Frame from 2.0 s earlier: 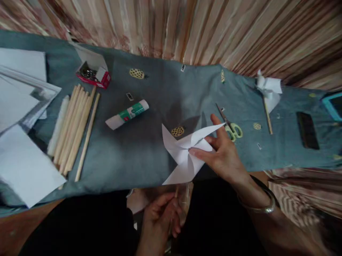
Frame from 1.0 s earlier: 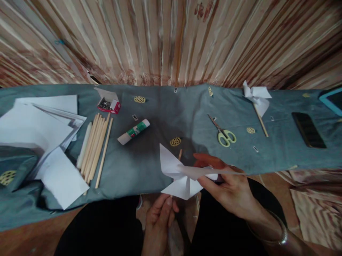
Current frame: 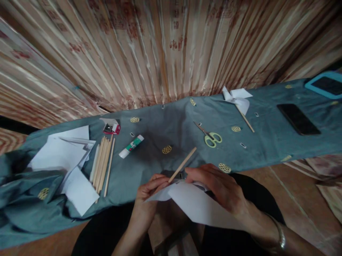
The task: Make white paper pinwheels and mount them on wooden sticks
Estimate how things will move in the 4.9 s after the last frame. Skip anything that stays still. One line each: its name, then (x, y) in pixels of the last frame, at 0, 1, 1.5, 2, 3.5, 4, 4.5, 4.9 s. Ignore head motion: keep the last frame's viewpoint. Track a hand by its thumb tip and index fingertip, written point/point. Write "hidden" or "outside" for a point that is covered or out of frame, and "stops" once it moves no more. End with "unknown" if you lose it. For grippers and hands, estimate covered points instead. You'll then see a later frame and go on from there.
white paper pinwheel: (184, 195) (190, 177) (189, 176) (192, 185) (186, 183) (184, 185) (183, 185) (180, 181)
thin wooden stick: (174, 176) (172, 187) (173, 184) (159, 173) (178, 203) (177, 207) stops
left hand: (171, 183)/(173, 182) (171, 181)/(171, 199) (172, 182)/(172, 199) (161, 178)/(161, 184) (176, 203)/(180, 218) (176, 205)/(179, 223) (177, 206)/(179, 223) (176, 208)/(179, 227)
right hand: (196, 193)/(187, 173) (206, 171)/(201, 148) (203, 174)/(200, 149) (203, 181)/(196, 159) (195, 178)/(190, 161) (194, 178)/(190, 162) (197, 178)/(189, 161) (192, 175)/(188, 161)

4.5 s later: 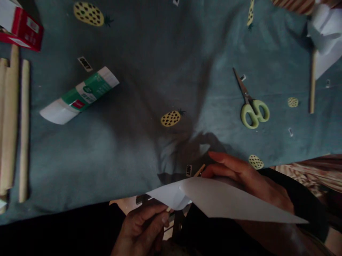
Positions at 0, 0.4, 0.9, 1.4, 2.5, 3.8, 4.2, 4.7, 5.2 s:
white paper pinwheel: (193, 193) (193, 192) (192, 192) (194, 190) (192, 166) (184, 158) (183, 162) (182, 166) (182, 160)
thin wooden stick: (169, 209) (169, 209) (169, 210) (171, 208) (180, 225) (176, 213) stops
left hand: (172, 213)/(170, 228) (170, 214)/(170, 232) (168, 214)/(170, 228) (172, 212)/(168, 236) (190, 250)/(185, 221) (184, 243)/(182, 214) (183, 239)/(181, 211) (184, 239)/(183, 211) (184, 244)/(182, 214)
right hand: (221, 184)/(213, 151) (223, 189)/(212, 152) (210, 186)/(210, 152) (213, 178)/(203, 154) (197, 166)/(197, 155) (189, 155)/(184, 133) (192, 151)/(192, 138) (193, 160)/(188, 162) (189, 155)/(188, 157)

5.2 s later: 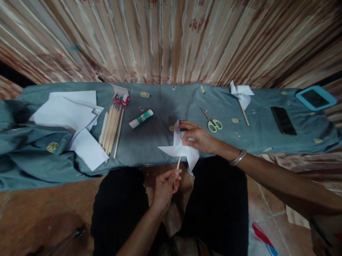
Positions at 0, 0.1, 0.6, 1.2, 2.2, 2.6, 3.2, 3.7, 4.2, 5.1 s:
left hand: (182, 170)/(182, 172) (181, 170)/(182, 172) (182, 170)/(182, 171) (183, 170)/(184, 172) (179, 164)/(183, 174) (180, 163)/(184, 178) (181, 167)/(183, 172) (180, 166)/(182, 171) (179, 168)/(182, 171) (183, 164)/(185, 176)
right hand: (184, 143)/(183, 145) (183, 144)/(184, 144) (184, 144)/(184, 134) (183, 143)/(185, 139) stops

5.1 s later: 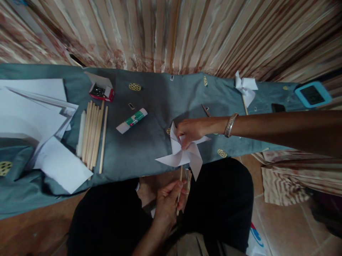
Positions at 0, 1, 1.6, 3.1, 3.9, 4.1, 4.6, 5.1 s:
white paper pinwheel: (182, 150) (182, 151) (183, 152) (183, 150) (185, 74) (186, 73) (174, 82) (181, 91)
thin wooden stick: (181, 176) (183, 176) (185, 176) (176, 178) (178, 124) (181, 116) (169, 117) (174, 123)
left hand: (186, 181)/(187, 189) (187, 179)/(191, 189) (188, 179)/(194, 186) (178, 185)/(179, 190) (190, 130)/(185, 133) (191, 120)/(186, 123) (176, 119)/(173, 122) (178, 127)/(177, 129)
right hand: (183, 149)/(182, 144) (183, 150)/(182, 145) (184, 149)/(183, 145) (184, 149)/(187, 144) (225, 88)/(214, 91) (214, 93)/(202, 100) (201, 102)/(191, 112) (212, 99)/(200, 112)

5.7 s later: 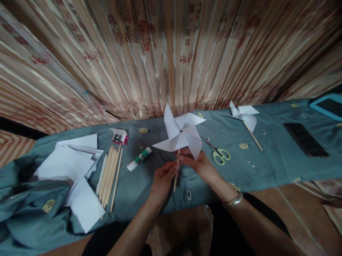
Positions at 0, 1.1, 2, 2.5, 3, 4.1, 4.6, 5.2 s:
white paper pinwheel: (181, 132) (178, 126) (178, 126) (177, 125) (184, 128) (176, 126) stops
thin wooden stick: (178, 159) (176, 153) (177, 153) (176, 158) (180, 162) (175, 152) (176, 152) (175, 158)
left hand: (181, 164)/(182, 170) (179, 164)/(177, 161) (180, 163)/(177, 160) (179, 163)/(177, 159) (182, 167)/(180, 163) (178, 162)/(176, 159) stops
right hand: (177, 158)/(177, 158) (202, 138)/(199, 142) (183, 151)/(184, 158) (183, 152)/(186, 161) (208, 128)/(206, 128) (191, 144)/(193, 150) (183, 150)/(184, 156) (185, 149)/(187, 157)

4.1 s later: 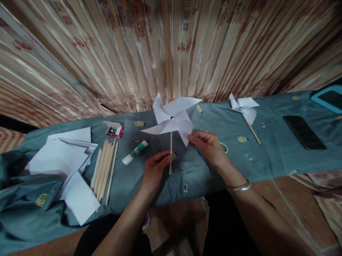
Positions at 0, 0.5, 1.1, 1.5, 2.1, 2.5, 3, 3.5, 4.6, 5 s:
white paper pinwheel: (172, 118) (173, 118) (174, 118) (177, 119) (180, 121) (178, 120) stops
thin wooden stick: (171, 145) (172, 145) (171, 151) (173, 153) (174, 154) (174, 150) (173, 147) (172, 146) (172, 154) (172, 155)
right hand: (187, 137)/(190, 143) (178, 142)/(180, 149) (181, 141)/(183, 150) (216, 118)/(213, 121) (204, 124)/(206, 126) (203, 126)/(205, 127) (199, 132)/(201, 135) (187, 141)/(193, 146) (174, 148)/(175, 154) (205, 124)/(205, 128)

